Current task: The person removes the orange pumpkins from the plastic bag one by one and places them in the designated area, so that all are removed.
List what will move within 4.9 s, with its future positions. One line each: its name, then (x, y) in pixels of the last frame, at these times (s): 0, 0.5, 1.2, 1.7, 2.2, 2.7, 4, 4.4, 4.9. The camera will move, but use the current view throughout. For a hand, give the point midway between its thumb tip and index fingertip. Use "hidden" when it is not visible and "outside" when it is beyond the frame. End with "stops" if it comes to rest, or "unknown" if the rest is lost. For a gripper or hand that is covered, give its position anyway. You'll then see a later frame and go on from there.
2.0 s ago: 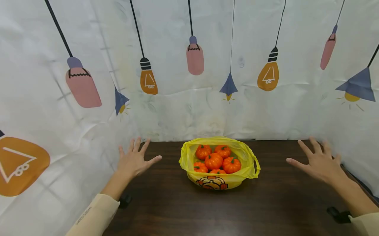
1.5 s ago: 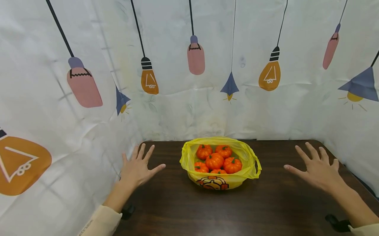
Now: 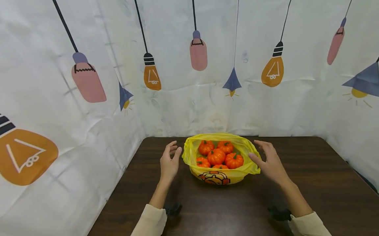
small orange pumpkin: (216, 157) (216, 157) (216, 157) (216, 157) (217, 157) (217, 157) (223, 149) (228, 149) (238, 145)
left hand: (173, 145) (184, 147) (185, 147) (186, 149) stops
right hand: (248, 149) (229, 148) (214, 147) (212, 150) (211, 155) (211, 155) (219, 147) (225, 147) (234, 144)

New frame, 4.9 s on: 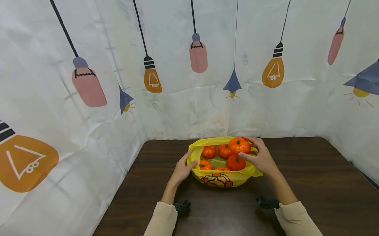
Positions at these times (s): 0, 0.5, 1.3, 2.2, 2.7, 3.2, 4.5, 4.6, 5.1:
small orange pumpkin: (240, 147) (249, 143) (263, 141) (273, 142) (273, 148) (272, 152) stops
right hand: (236, 146) (247, 142) (263, 139) (274, 142) (272, 147) (271, 151) stops

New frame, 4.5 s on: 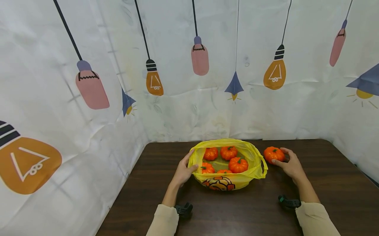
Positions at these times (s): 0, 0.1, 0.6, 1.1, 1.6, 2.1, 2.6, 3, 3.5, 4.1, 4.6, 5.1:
right hand: (273, 154) (273, 155) (273, 154) (272, 154) (278, 148) (261, 138) (232, 149) (225, 158) (223, 168) (223, 175) (221, 177) (219, 181)

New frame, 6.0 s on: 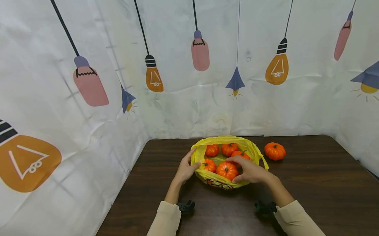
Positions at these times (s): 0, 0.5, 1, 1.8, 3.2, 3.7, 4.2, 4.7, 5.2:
small orange pumpkin: (227, 171) (228, 169) (229, 166) (234, 156) (252, 145) (268, 139) (281, 137) (290, 138) (296, 144)
right hand: (224, 173) (224, 170) (226, 165) (231, 156) (251, 145) (269, 139) (282, 137) (290, 138) (298, 144)

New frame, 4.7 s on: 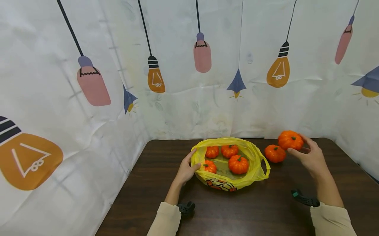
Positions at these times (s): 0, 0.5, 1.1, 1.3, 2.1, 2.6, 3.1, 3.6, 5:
small orange pumpkin: (291, 141) (296, 146) (299, 153) (299, 155) (297, 156) stops
right hand: (290, 140) (298, 147) (302, 153) (301, 154) (299, 156) (298, 155) (298, 155) (301, 156) (243, 158)

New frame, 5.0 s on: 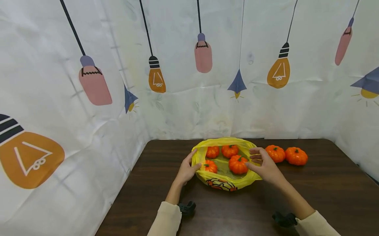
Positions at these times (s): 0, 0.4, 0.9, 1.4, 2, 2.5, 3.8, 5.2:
small orange pumpkin: (239, 165) (239, 165) (238, 165) (239, 164) (238, 164) (239, 162) (253, 155) (287, 155)
right hand: (243, 158) (239, 160) (237, 161) (235, 164) (234, 164) (236, 161) (250, 154) (286, 155)

